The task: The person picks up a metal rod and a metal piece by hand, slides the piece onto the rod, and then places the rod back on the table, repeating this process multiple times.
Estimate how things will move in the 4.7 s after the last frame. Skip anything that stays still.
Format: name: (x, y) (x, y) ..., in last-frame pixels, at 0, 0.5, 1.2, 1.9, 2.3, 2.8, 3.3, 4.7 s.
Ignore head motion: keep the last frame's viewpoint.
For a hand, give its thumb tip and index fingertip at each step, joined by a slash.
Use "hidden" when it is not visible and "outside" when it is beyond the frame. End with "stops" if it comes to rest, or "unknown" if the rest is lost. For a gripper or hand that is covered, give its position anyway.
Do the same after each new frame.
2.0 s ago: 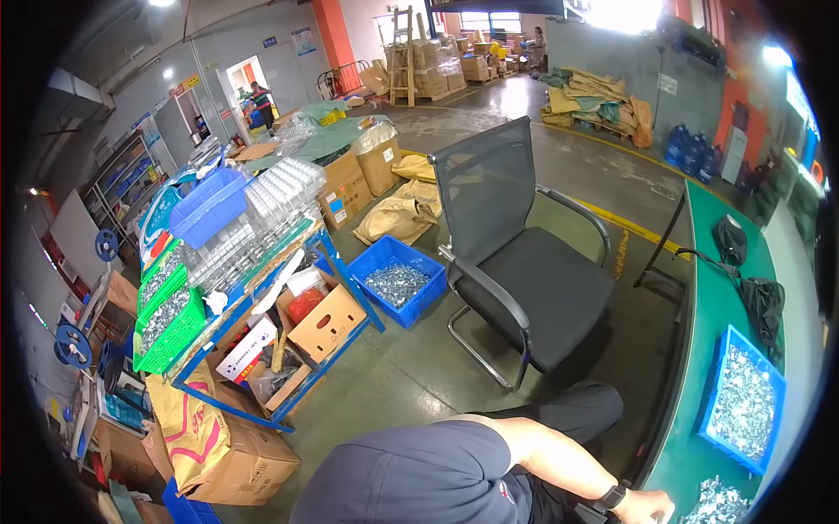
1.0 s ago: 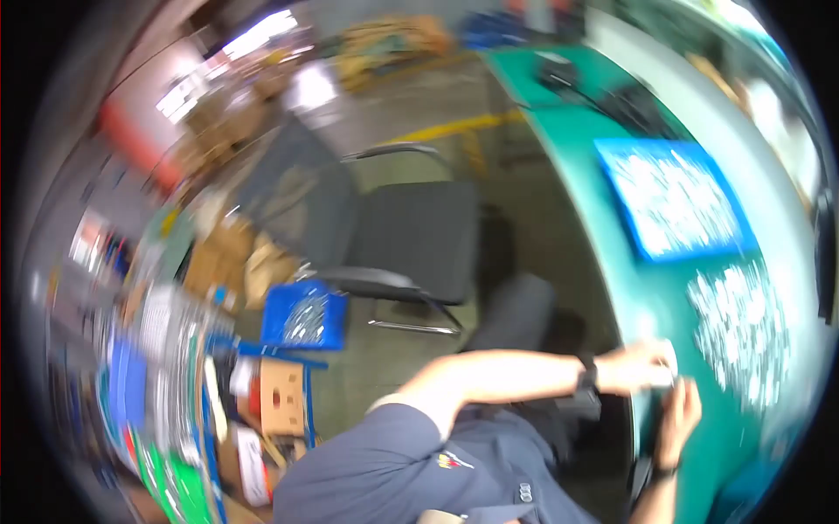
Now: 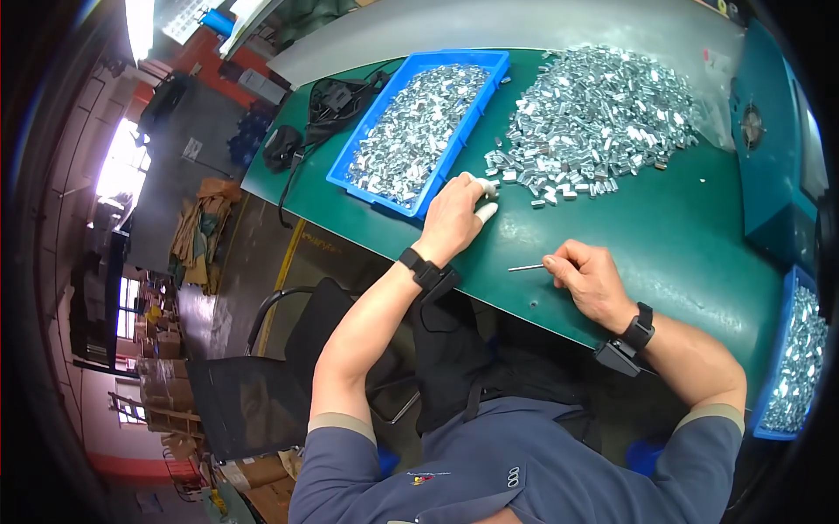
thin metal rod: (527, 267) (522, 263) (538, 255) (538, 265) (535, 252) (543, 242) (555, 246) (567, 246)
small silver metal sleeve: (494, 189) (494, 199) (520, 255) (531, 266) hidden hidden hidden hidden
small silver metal sleeve: hidden hidden (496, 197) (496, 197) (496, 197) (515, 235) (536, 246) (545, 253)
left hand: (491, 207)/(488, 195) (490, 225)/(498, 206) (515, 261)/(516, 249) (525, 271)/(527, 259) (438, 174)/(430, 155) (508, 240)/(509, 229) (536, 254)/(538, 240) (548, 259)/(542, 253)
right hand: (547, 260)/(553, 272) (543, 263)/(548, 267) (553, 255)/(558, 257) (545, 262)/(551, 275) (556, 249)/(557, 258) (564, 243)/(562, 246) (567, 239)/(572, 260) (577, 233)/(586, 253)

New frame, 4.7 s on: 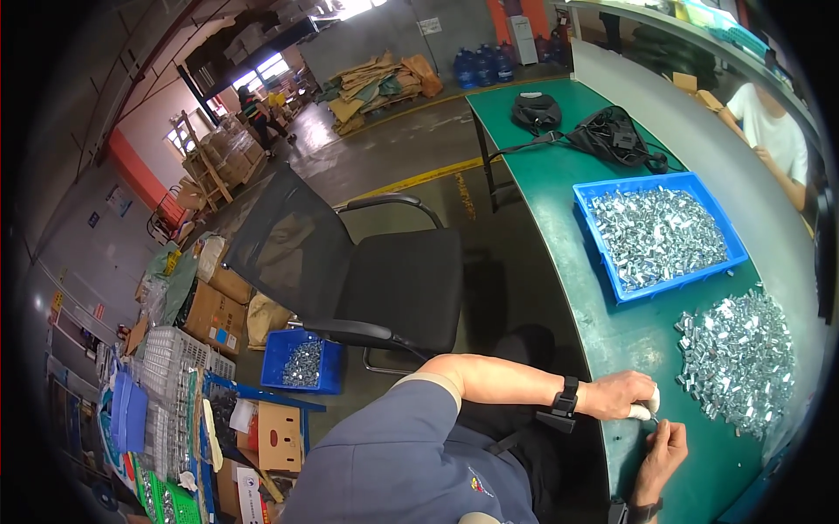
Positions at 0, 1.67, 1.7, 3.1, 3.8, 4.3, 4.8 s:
thin metal rod: (655, 419) (658, 401) (659, 401) (657, 408) (659, 408) (662, 398) (656, 410)
small silver metal sleeve: hidden (658, 352) (657, 358) (648, 392) hidden hidden hidden
small silver metal sleeve: hidden hidden hidden hidden (656, 329) (649, 356) (654, 405)
left hand: (645, 418)/(647, 410) (652, 352)/(659, 346) (650, 355)/(657, 350) (643, 395)/(652, 389) (649, 337)/(660, 327) (641, 358)/(651, 352) (645, 407)/(657, 405)

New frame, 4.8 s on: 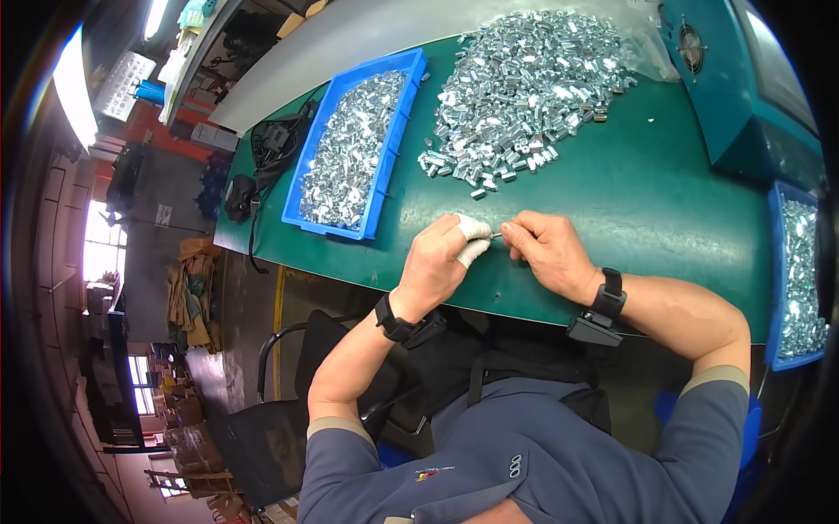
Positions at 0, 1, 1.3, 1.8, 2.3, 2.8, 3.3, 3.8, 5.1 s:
thin metal rod: (496, 234) (490, 231) (491, 230) (487, 224) (498, 226) (534, 223) (533, 218) (492, 240) (488, 225)
small silver metal sleeve: hidden hidden (433, 176) (465, 224) (481, 228) hidden hidden hidden hidden
left hand: (485, 247)/(487, 234) (410, 182)/(406, 165) (431, 184)/(425, 176) (458, 233)/(459, 219) (480, 238)/(478, 224) (513, 238)/(508, 232) (514, 238)/(506, 230) (371, 175)/(365, 160) (459, 237)/(460, 224)
right hand: (504, 229)/(509, 245) (508, 214)/(516, 249) (509, 214)/(515, 248) (508, 222)/(510, 235) (515, 218)/(512, 228) (539, 207)/(547, 237) (538, 205)/(547, 229) (512, 226)/(514, 243) (511, 219)/(510, 228)

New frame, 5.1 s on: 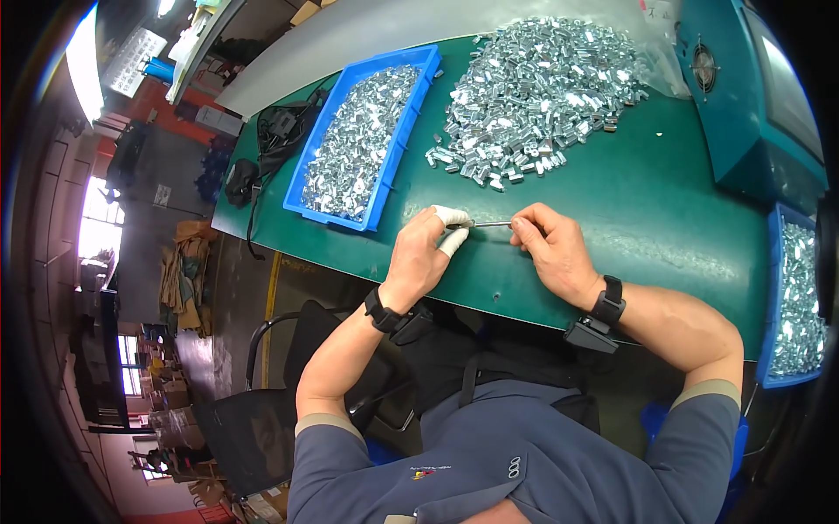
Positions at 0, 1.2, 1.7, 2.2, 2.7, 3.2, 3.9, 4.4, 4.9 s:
small silver metal sleeve: hidden hidden (440, 185) (459, 223) (478, 230) (486, 236) hidden hidden hidden
small silver metal sleeve: hidden hidden hidden hidden hidden hidden (434, 195) (442, 214) (488, 237)
left hand: (463, 234)/(464, 221) (396, 151)/(401, 126) (436, 194)/(439, 178) (451, 230)/(451, 217) (470, 237)/(473, 225) (482, 243)/(483, 232) (434, 208)/(434, 186) (436, 222)/(435, 209) (483, 245)/(485, 233)
right hand: (516, 220)/(514, 229) (518, 214)/(518, 248) (514, 218)/(517, 250) (512, 224)/(514, 244) (510, 230)/(510, 241) (508, 232)/(510, 248) (513, 219)/(513, 248) (513, 221)/(511, 236) (508, 230)/(509, 245)

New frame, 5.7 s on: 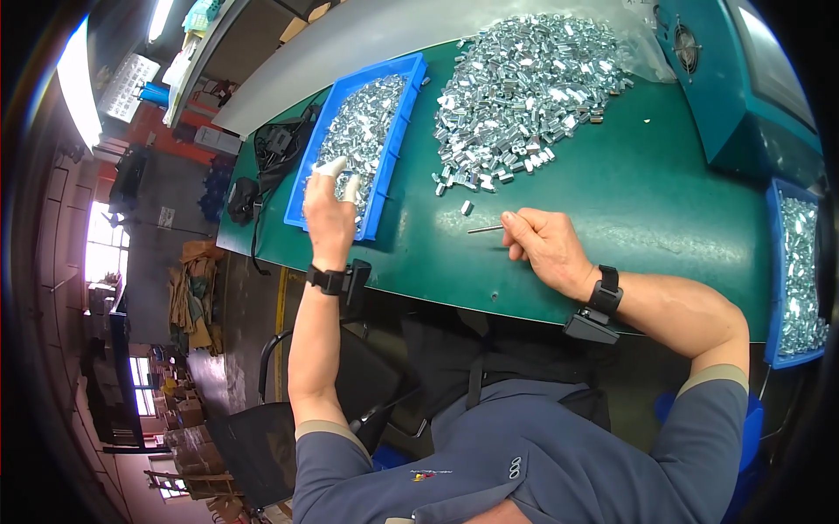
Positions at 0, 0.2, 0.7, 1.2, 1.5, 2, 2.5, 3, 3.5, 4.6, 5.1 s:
small silver metal sleeve: (439, 190) (435, 188) (461, 221) (476, 232) (481, 234) hidden hidden hidden hidden hidden hidden
small silver metal sleeve: hidden hidden hidden hidden hidden hidden (435, 184) (448, 214) (476, 229) hidden hidden
small silver metal sleeve: (467, 208) (467, 208) (467, 208) (467, 208) (467, 208) (467, 208) (467, 208) (467, 208) (467, 208) (460, 208) (463, 225)
left hand: (354, 175)/(346, 164) (428, 195)/(420, 186) (456, 233)/(455, 218) (467, 238)/(468, 224) (474, 240)/(473, 227) (357, 180)/(349, 168) (432, 191)/(428, 178) (446, 225)/(444, 211) (469, 239)/(470, 223) (457, 219)/(452, 205) (455, 235)/(456, 220)
right hand: (504, 214)/(509, 246) (502, 215)/(506, 245) (502, 222)/(503, 237) (499, 226)/(506, 252) (495, 226)/(502, 253) (500, 221)/(502, 240) (500, 223)/(502, 242) (500, 222)/(499, 230) stops

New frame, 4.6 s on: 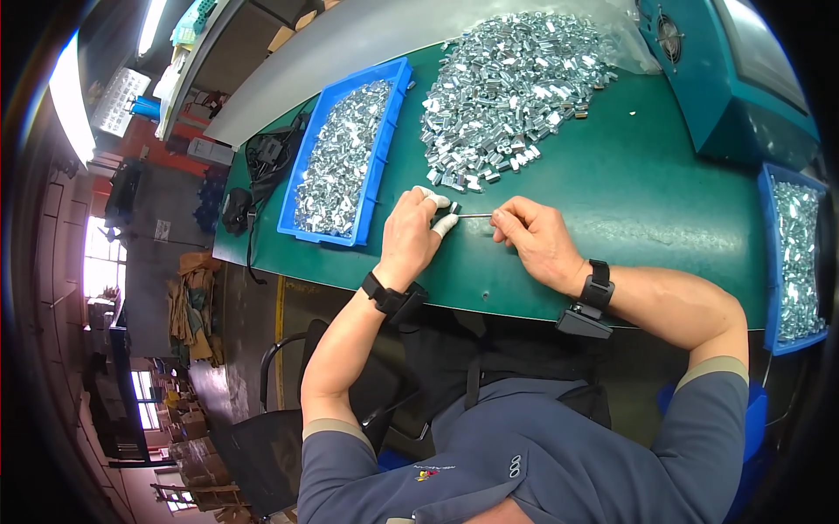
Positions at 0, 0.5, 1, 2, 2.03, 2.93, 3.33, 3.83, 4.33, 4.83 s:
thin metal rod: (476, 215) (476, 223) (476, 233) (473, 221) (475, 222) (470, 222) (478, 226) (480, 233) (481, 235) (473, 228)
small silver metal sleeve: (454, 208) (456, 225) (467, 234) hidden hidden hidden hidden hidden hidden hidden
small silver metal sleeve: hidden hidden hidden hidden hidden (444, 222) (463, 227) (474, 234) (472, 237) hidden
left hand: (450, 219)/(445, 206) (448, 235)/(449, 220) (462, 239)/(462, 224) (403, 187)/(400, 163) (416, 189)/(415, 166) (441, 229)/(438, 220) (458, 235)/(456, 223) (470, 241)/(467, 229) (471, 244)/(465, 233) (368, 183)/(358, 170)
right hand: (498, 213)/(496, 227) (494, 219)/(495, 229) (493, 222)/(497, 243) (494, 213)/(497, 241) (495, 213)/(497, 241) (491, 219)/(496, 241) (492, 222)/(496, 243) (487, 223)/(495, 252) (489, 223)/(499, 246) (492, 213)/(501, 243)

